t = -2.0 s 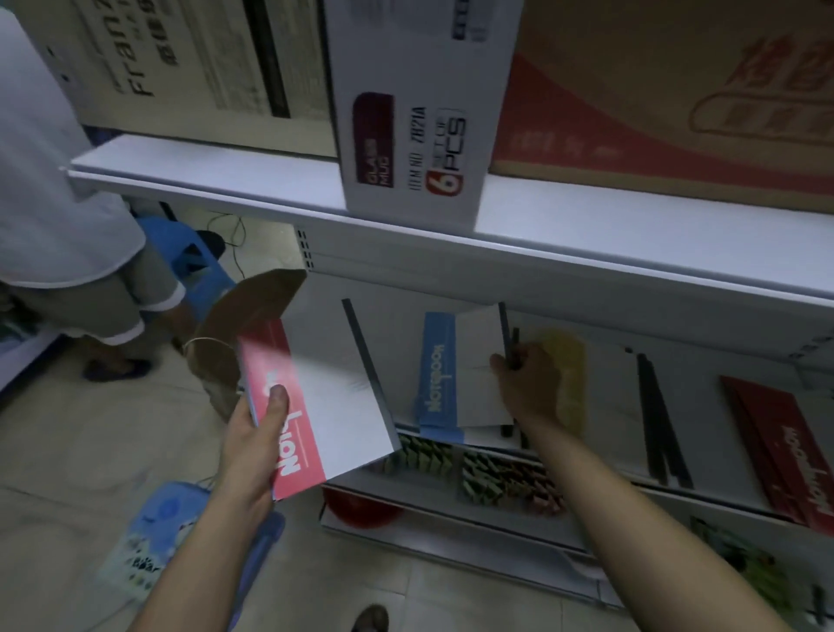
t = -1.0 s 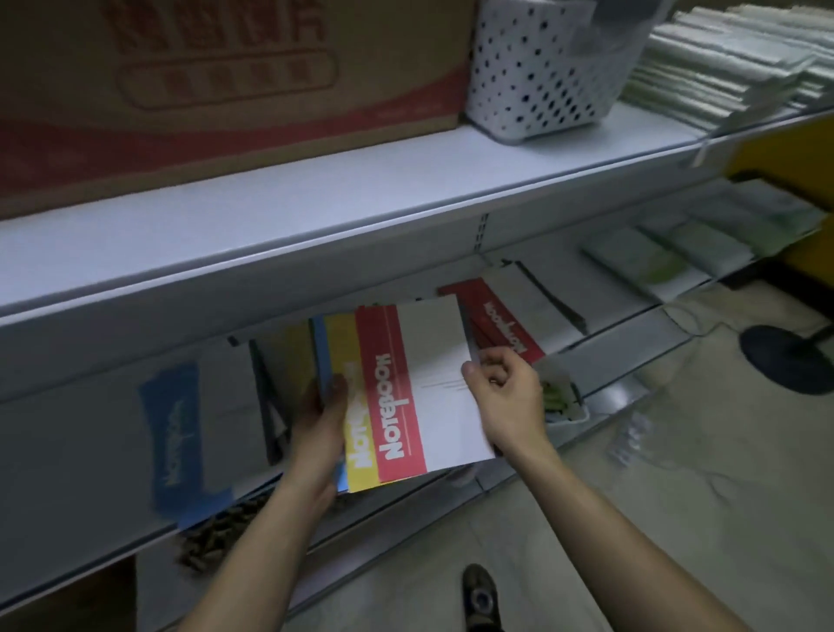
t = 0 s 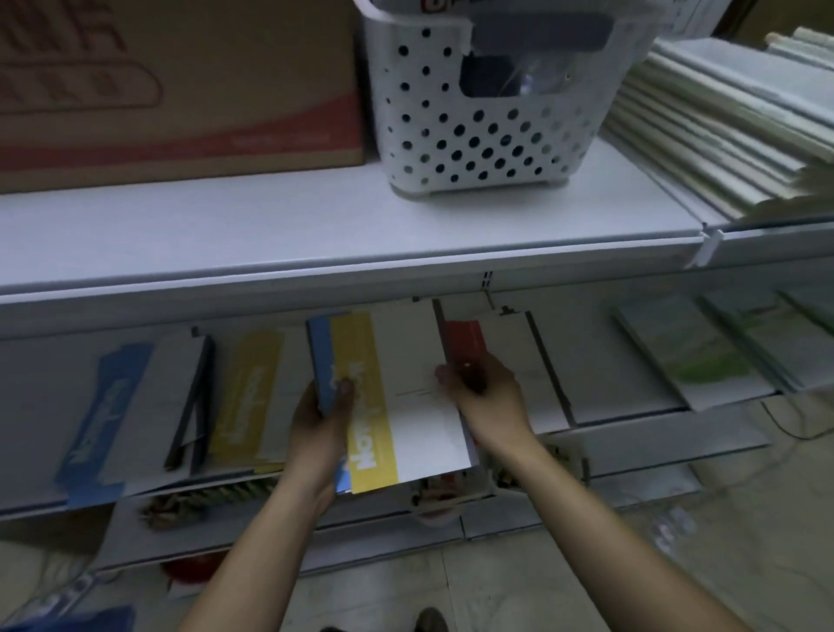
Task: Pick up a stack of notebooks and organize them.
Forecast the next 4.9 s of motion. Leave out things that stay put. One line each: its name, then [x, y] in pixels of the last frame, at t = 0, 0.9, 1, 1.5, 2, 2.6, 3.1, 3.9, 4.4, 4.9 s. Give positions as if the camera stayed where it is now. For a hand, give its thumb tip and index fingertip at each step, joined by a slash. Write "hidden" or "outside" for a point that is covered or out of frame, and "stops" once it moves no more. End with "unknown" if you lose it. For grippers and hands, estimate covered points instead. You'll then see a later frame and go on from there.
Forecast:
stack of mixed-color notebooks: [388, 395] [92, 455] [99, 452] [168, 476] outside outside [97, 433] [412, 426] [372, 387] [413, 392]
yellow and white notebook: [401, 394] [286, 391] [290, 393] [276, 394] stops
blue and white notebook: hidden [120, 447] [129, 444] [194, 467] [132, 401] stops
red and white notebook: hidden hidden hidden hidden outside [29, 440] [211, 425] [447, 386] [491, 368] [507, 377]
yellow and white notebook: hidden hidden hidden hidden hidden hidden [104, 428] [412, 445] [370, 386] [411, 391]
left hand: [345, 377]/[343, 367] [9, 448]/[7, 438] [8, 441]/[12, 430] [112, 469]/[124, 457] outside outside [56, 407]/[73, 385] [381, 392]/[353, 368] [345, 366]/[318, 355] [384, 376]/[373, 357]
right hand: [443, 365]/[451, 369] [308, 372]/[330, 375] [313, 374]/[340, 372] [217, 440]/[234, 434] [141, 375]/[162, 376] [16, 404]/[34, 404] [201, 417]/[209, 407] [522, 382]/[553, 375] [552, 359]/[553, 370] [521, 379]/[538, 360]

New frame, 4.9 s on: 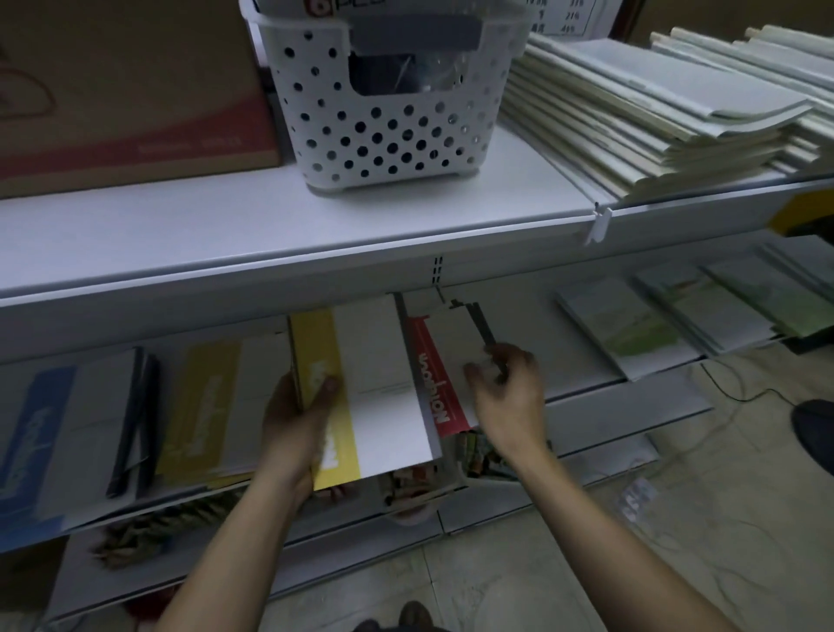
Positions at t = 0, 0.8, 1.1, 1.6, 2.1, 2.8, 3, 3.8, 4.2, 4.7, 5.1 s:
stack of mixed-color notebooks: [365, 388] [27, 513] outside outside outside [61, 482] [169, 476] [341, 402] [320, 404] [342, 416] [176, 476]
red and white notebook: [459, 366] [440, 365] [440, 365] [440, 365] [440, 365] [440, 365] [440, 365] [440, 365] hidden hidden hidden
yellow and white notebook: [365, 388] [233, 389] [232, 391] [218, 402] [218, 402] [218, 402] [218, 402] [218, 402] [218, 402] [218, 402] hidden
blue and white notebook: hidden [43, 507] outside outside [52, 432] [54, 424] stops
red and white notebook: hidden hidden hidden hidden outside [104, 479] [210, 484] [416, 426] [443, 362] [451, 367] [451, 367]
yellow and white notebook: hidden hidden hidden hidden hidden [13, 437] [147, 407] [337, 387] [320, 404] [351, 415] [284, 418]
blue and white notebook: hidden hidden hidden hidden hidden hidden hidden hidden hidden [270, 386] [182, 474]
left hand: [334, 375]/[322, 358] outside outside outside outside [20, 476]/[21, 452] [142, 459]/[138, 442] [305, 392]/[308, 376] [276, 395]/[260, 376] [302, 399]/[277, 384] [131, 482]/[121, 461]
right hand: [468, 365]/[484, 346] [267, 373]/[274, 378] [255, 377]/[272, 375] [28, 469]/[34, 479] [91, 400]/[105, 406] [71, 448]/[106, 383] [150, 459]/[113, 422] [444, 368]/[431, 365] [494, 349]/[492, 363] [386, 386]/[396, 366] [322, 392]/[332, 375]

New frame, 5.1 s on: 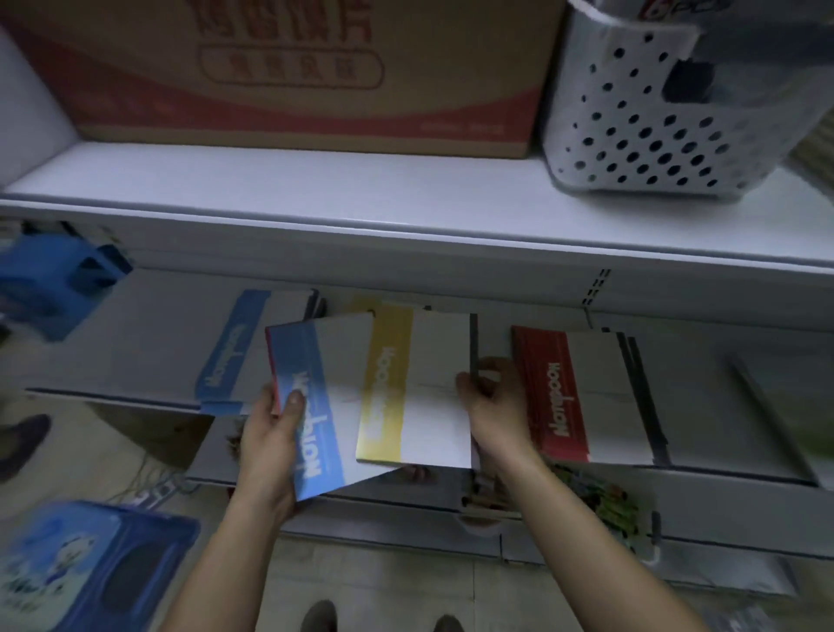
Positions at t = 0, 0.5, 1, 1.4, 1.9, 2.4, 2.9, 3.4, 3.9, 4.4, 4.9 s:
stack of mixed-color notebooks: [332, 404] [238, 398] [240, 399] [146, 385] [93, 395] [230, 373] [247, 368] [405, 380] hidden hidden hidden
yellow and white notebook: [417, 387] [378, 357] [366, 356] [366, 356] [366, 356] [366, 356] hidden hidden hidden hidden hidden
blue and white notebook: [332, 404] [246, 398] [257, 400] [218, 370] [245, 344] stops
yellow and white notebook: hidden hidden hidden [169, 386] [123, 395] [265, 374] [378, 356] [364, 356] stops
red and white notebook: hidden hidden [202, 380] [124, 351] [40, 376] [217, 365] [264, 370] [412, 383] [589, 396] [596, 399] [596, 399]
left hand: [302, 395]/[301, 376] [195, 389]/[203, 378] [197, 377]/[203, 362] [128, 387]/[130, 362] [58, 401]/[52, 381] [206, 362]/[209, 351] [211, 359]/[218, 348] [372, 372]/[376, 354] [471, 394]/[483, 381] [395, 364]/[403, 353] [197, 338]/[192, 319]
right hand: [463, 376]/[475, 363] [407, 346]/[428, 344] [305, 389]/[309, 377] [266, 361]/[274, 351] [282, 330]/[291, 330] [291, 376]/[300, 364] [410, 353]/[425, 353] [452, 389]/[452, 367] [648, 401]/[651, 392] [485, 385]/[495, 363] [290, 337]/[304, 331]

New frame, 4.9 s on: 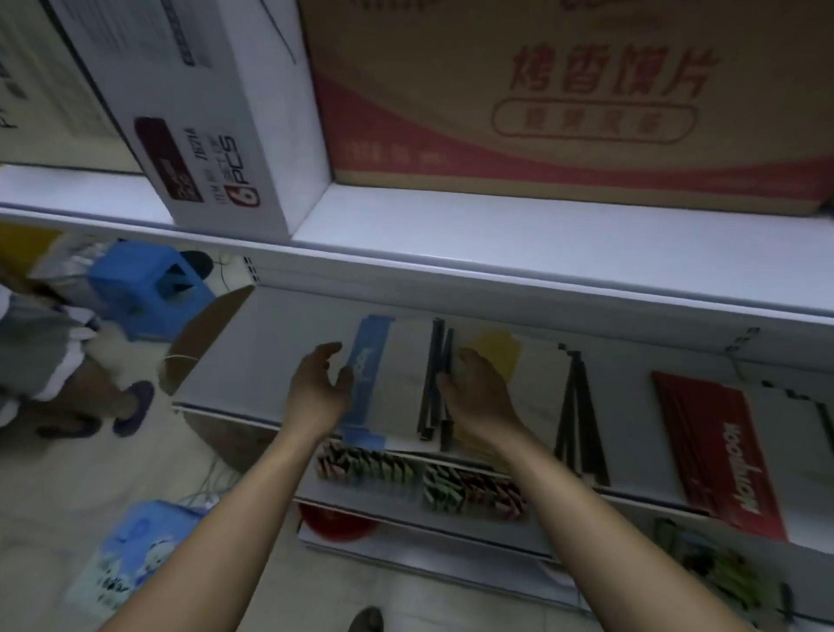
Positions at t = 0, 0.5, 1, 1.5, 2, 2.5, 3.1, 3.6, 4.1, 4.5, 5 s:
stack of blue notebooks: [394, 382] [397, 381] [374, 347] [374, 350] [378, 353] [387, 362] [383, 367] [386, 369] [391, 353] [395, 338] [395, 340]
left hand: [346, 365]/[336, 345] [376, 349]/[372, 360] [346, 345]/[337, 311] [340, 360]/[337, 325] [340, 361]/[338, 336] [357, 360]/[360, 366] [355, 365]/[349, 371] [340, 421]/[346, 352] [357, 400]/[355, 359] [361, 387]/[362, 335] [358, 392]/[358, 343]
right hand: [443, 372]/[450, 365] [409, 369]/[427, 368] [389, 358]/[398, 325] [405, 370]/[402, 332] [407, 372]/[401, 345] [406, 368]/[406, 370] [412, 368]/[410, 376] [402, 432]/[428, 359] [405, 403]/[431, 350] [402, 402]/[421, 359] [403, 401]/[430, 372]

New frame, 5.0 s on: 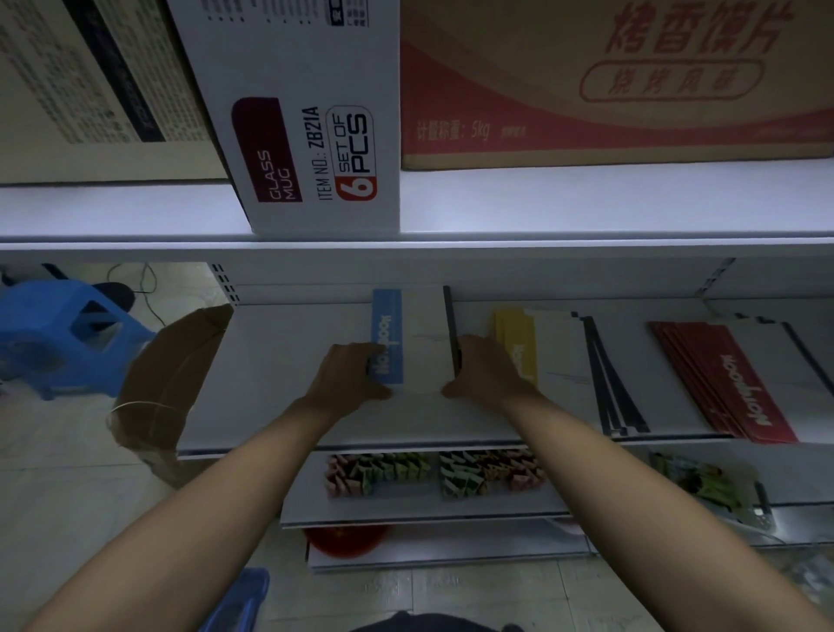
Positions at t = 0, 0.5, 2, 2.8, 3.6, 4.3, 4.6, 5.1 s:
stack of yellow notebooks: [567, 371] [567, 371] [588, 335] [590, 339] [567, 349] [559, 363] stops
left hand: [392, 397]/[376, 347] [437, 376]/[420, 334] [557, 359]/[554, 308] [547, 351]/[567, 322] [540, 345]/[532, 331] [527, 356]/[509, 355] [555, 435]/[520, 348] [539, 425]/[520, 365]
right hand: [439, 396]/[457, 362] [514, 351]/[524, 321] [607, 354]/[604, 316] [618, 359]/[607, 331] [598, 365]/[582, 341] [589, 358]/[607, 361] [598, 431]/[588, 361] [592, 416]/[584, 342]

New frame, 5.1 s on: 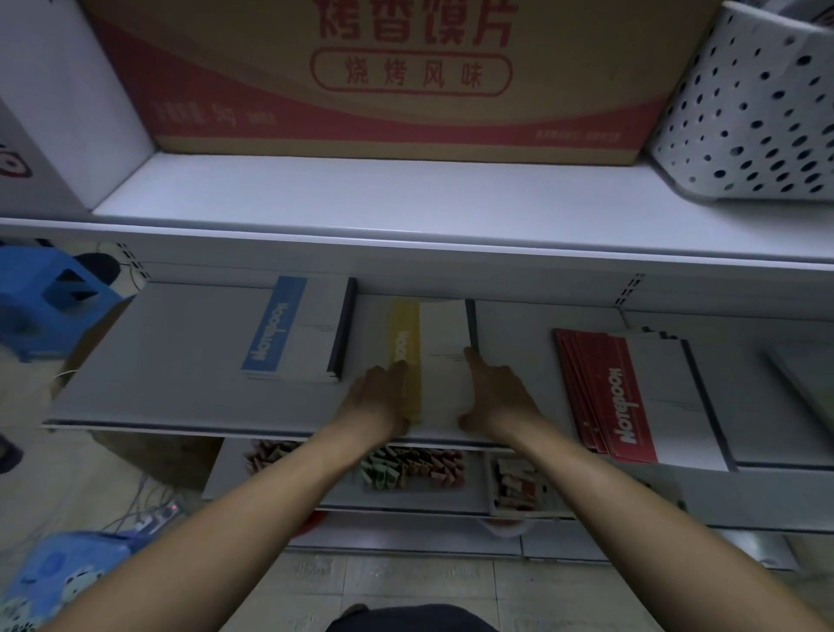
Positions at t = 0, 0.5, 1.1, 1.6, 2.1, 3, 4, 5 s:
stack of yellow notebooks: [434, 361] [428, 340] [428, 334] stops
stack of red notebooks: [641, 399] [641, 399] [641, 399] [641, 399] [631, 396] [642, 378] [650, 379] [656, 397]
left hand: [406, 423]/[402, 363] [401, 390]/[397, 345] [395, 390]/[387, 342] [426, 381]/[391, 316] [591, 381]/[563, 352] [632, 377]/[617, 349] [626, 376]/[591, 324] [631, 372]/[638, 380]
right hand: [460, 420]/[468, 345] [441, 398]/[458, 333] [450, 398]/[467, 359] [493, 392]/[518, 344] [676, 391]/[713, 376] [670, 383]/[688, 351] [703, 396]/[668, 388] [688, 409]/[656, 395]

